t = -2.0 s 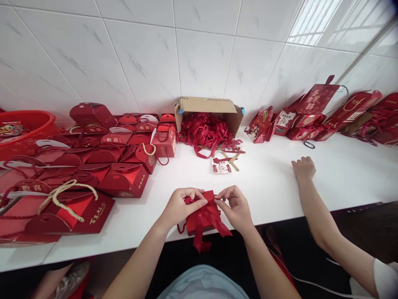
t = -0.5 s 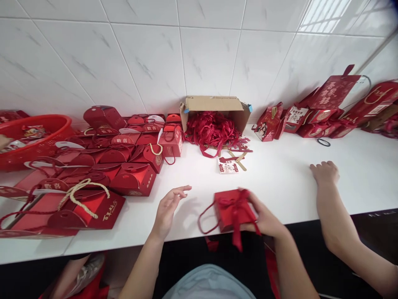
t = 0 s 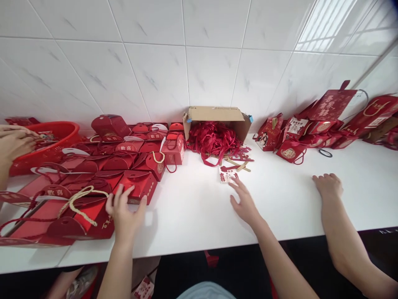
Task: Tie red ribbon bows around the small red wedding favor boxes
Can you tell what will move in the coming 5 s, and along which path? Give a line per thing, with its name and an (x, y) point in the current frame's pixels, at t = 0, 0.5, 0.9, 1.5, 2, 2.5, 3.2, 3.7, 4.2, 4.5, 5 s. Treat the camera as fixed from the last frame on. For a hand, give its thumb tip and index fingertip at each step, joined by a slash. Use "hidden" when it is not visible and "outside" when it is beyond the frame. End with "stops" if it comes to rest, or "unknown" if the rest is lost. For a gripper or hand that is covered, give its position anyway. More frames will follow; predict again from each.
small red favor box with rounded flaps: (137, 186) (163, 210) (173, 206) (198, 208) (200, 209) (196, 208) (195, 210) (194, 213) (200, 214) (203, 213) (203, 213)
red satin ribbon: hidden (207, 169) (227, 193) (221, 184) (221, 191) (217, 202) (196, 208) (194, 206) (191, 207) (199, 208) (203, 205)
left hand: (145, 196)/(135, 188) (159, 227)/(162, 215) (165, 224)/(171, 205) (188, 219)/(200, 209) (195, 206)/(202, 201) (193, 204)/(199, 202) (177, 210)/(178, 201) (180, 214)/(180, 204) (177, 208)/(176, 213) (156, 215)/(152, 223) (184, 212)/(190, 216)
right hand: (232, 195)/(227, 183) (204, 188)/(195, 181) (233, 212)/(224, 205) (229, 206)/(226, 205) (223, 207)/(216, 207) (211, 206)/(206, 191) (210, 208)/(201, 208) (196, 205)/(191, 210) (201, 204)/(197, 197) (226, 199)/(226, 217) (229, 198)/(222, 194)

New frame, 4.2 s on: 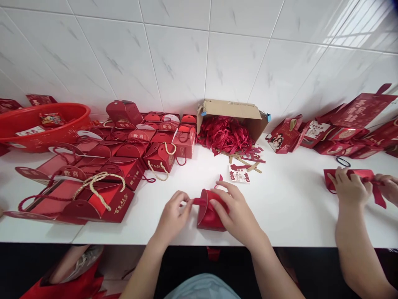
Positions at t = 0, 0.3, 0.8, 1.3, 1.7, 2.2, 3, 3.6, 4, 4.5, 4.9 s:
small red favor box with rounded flaps: (212, 210) (216, 210) (216, 210) (216, 210) (218, 209) (225, 211) stops
red satin ribbon: (203, 202) (211, 204) (215, 202) (220, 202) (221, 203) (219, 201) (215, 204) (223, 200) (230, 206) (239, 209) (240, 209)
left hand: (188, 201)/(187, 207) (167, 206)/(163, 213) (195, 206)/(200, 211) (195, 197)/(202, 193) (193, 191)/(193, 192) (182, 198)/(183, 194) (180, 201)/(180, 203) (170, 187)/(167, 192) (192, 166)/(187, 160) (229, 155)/(223, 149) (225, 156)/(217, 149)
right hand: (216, 201)/(211, 193) (240, 199)/(237, 216) (242, 198)/(235, 193) (250, 205)/(248, 191) (253, 208)/(255, 203) (247, 199)/(245, 211) (249, 206)/(250, 208) (278, 201)/(272, 198) (290, 175)/(277, 174) (283, 156)/(257, 161) (296, 157)/(267, 162)

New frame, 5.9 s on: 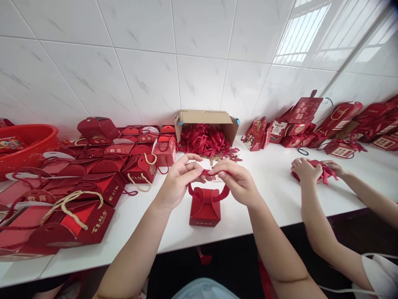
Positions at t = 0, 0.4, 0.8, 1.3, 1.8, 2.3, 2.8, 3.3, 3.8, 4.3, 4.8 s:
small red favor box with rounded flaps: (205, 208) (205, 208) (205, 206) (210, 206) (209, 206) (210, 208) (215, 208) (211, 208) (210, 209) stops
red satin ribbon: (206, 177) (204, 175) (206, 197) (210, 201) (210, 202) (210, 204) (219, 197) (210, 197) (210, 201) (212, 203) (209, 199)
left hand: (205, 169)/(203, 162) (200, 166)/(203, 160) (160, 186)/(156, 181) (182, 199)/(181, 196) (200, 202)/(189, 207) (198, 204)/(188, 202) (216, 200)/(217, 202) (206, 199)/(207, 197) (201, 196)/(194, 206) (209, 188)/(217, 191) (204, 199)/(202, 203)
right hand: (219, 172)/(207, 175) (220, 176)/(208, 176) (262, 191)/(256, 193) (230, 202)/(231, 186) (222, 198)/(227, 209) (229, 200)/(233, 210) (233, 199)/(229, 203) (216, 197)/(212, 199) (216, 197)/(211, 197) (210, 203)/(209, 210) (211, 199)/(215, 197)

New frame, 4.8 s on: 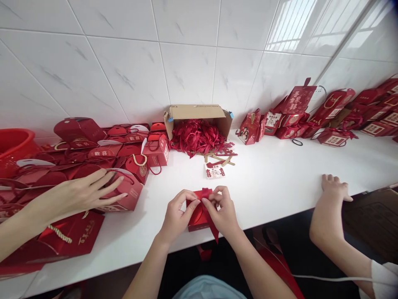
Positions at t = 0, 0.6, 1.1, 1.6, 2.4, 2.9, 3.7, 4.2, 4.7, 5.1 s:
small red favor box with rounded flaps: (201, 211) (201, 211) (201, 211) (202, 216) stops
red satin ribbon: (203, 199) (202, 200) (202, 200) (204, 205) (203, 206) (197, 208) (199, 210) (201, 213) (204, 208) (206, 208)
left hand: (197, 200)/(196, 205) (195, 201)/(196, 202) (200, 202)/(203, 199) (197, 205)/(202, 206) (196, 204)/(201, 206) (191, 201)/(194, 203) (192, 210)/(193, 212) (196, 218)/(192, 220) (201, 204)/(189, 212) (203, 206)/(185, 210)
right hand: (205, 199)/(209, 197) (205, 203)/(201, 203) (205, 199)/(201, 202) (214, 207)/(209, 206) (210, 206)/(200, 201) (210, 209)/(194, 212) (213, 210)/(196, 215) (211, 214)/(194, 221) (212, 207)/(206, 202) (212, 205)/(206, 200)

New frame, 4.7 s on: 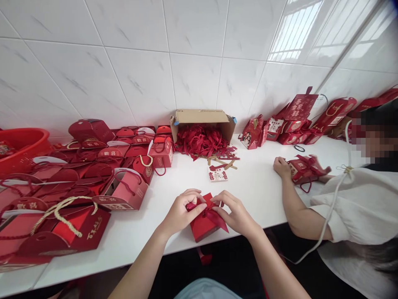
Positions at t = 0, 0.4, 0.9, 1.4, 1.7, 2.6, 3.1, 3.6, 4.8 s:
small red favor box with rounded flaps: (205, 218) (205, 218) (204, 218) (206, 220) (206, 221) (261, 155) (279, 140) stops
red satin ribbon: (208, 208) (210, 209) (210, 210) (211, 213) (210, 215) (262, 145) hidden hidden hidden
pinkish-red favor box with cord handles: (125, 190) (125, 190) (125, 190) (125, 190) (125, 190) (125, 190) (125, 190) (130, 189) (189, 205)
white card with red print: (218, 175) (218, 175) (218, 175) (218, 175) (218, 175) (218, 175) (218, 175) (218, 175) (229, 192)
left hand: (205, 205)/(193, 212) (207, 206)/(190, 210) (208, 208)/(198, 214) (209, 214)/(207, 217) (209, 214)/(204, 220) (143, 211)/(126, 197) (131, 207)/(103, 199) (139, 195)/(111, 187) (193, 215)/(185, 196)
right hand: (216, 208)/(210, 203) (215, 206)/(210, 201) (219, 205)/(220, 208) (220, 204)/(224, 205) (223, 205)/(232, 208) (261, 194)/(290, 183) (221, 211)/(218, 198) (220, 212)/(216, 202) (231, 199)/(230, 196)

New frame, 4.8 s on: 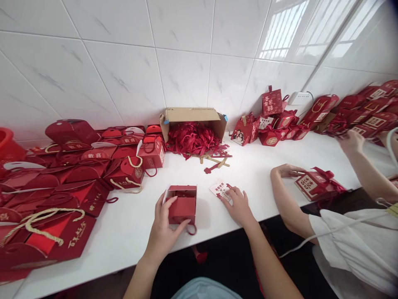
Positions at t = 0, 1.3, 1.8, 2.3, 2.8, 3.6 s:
long red satin ribbon strands: hidden hidden hidden hidden (189, 155) (223, 199)
small dark red box with gold rope handles: (126, 173) (126, 173) (132, 182) (127, 185) stops
left hand: (185, 216)/(176, 197) (147, 202)/(142, 196) (158, 209)/(151, 200) (158, 211)/(155, 201) (158, 213)/(155, 203) (148, 224)/(146, 221)
right hand: (223, 197)/(223, 194) (206, 207)/(200, 215) (214, 204)/(209, 207) (190, 164)/(191, 161) (179, 147)/(181, 142) (238, 211)/(236, 224)

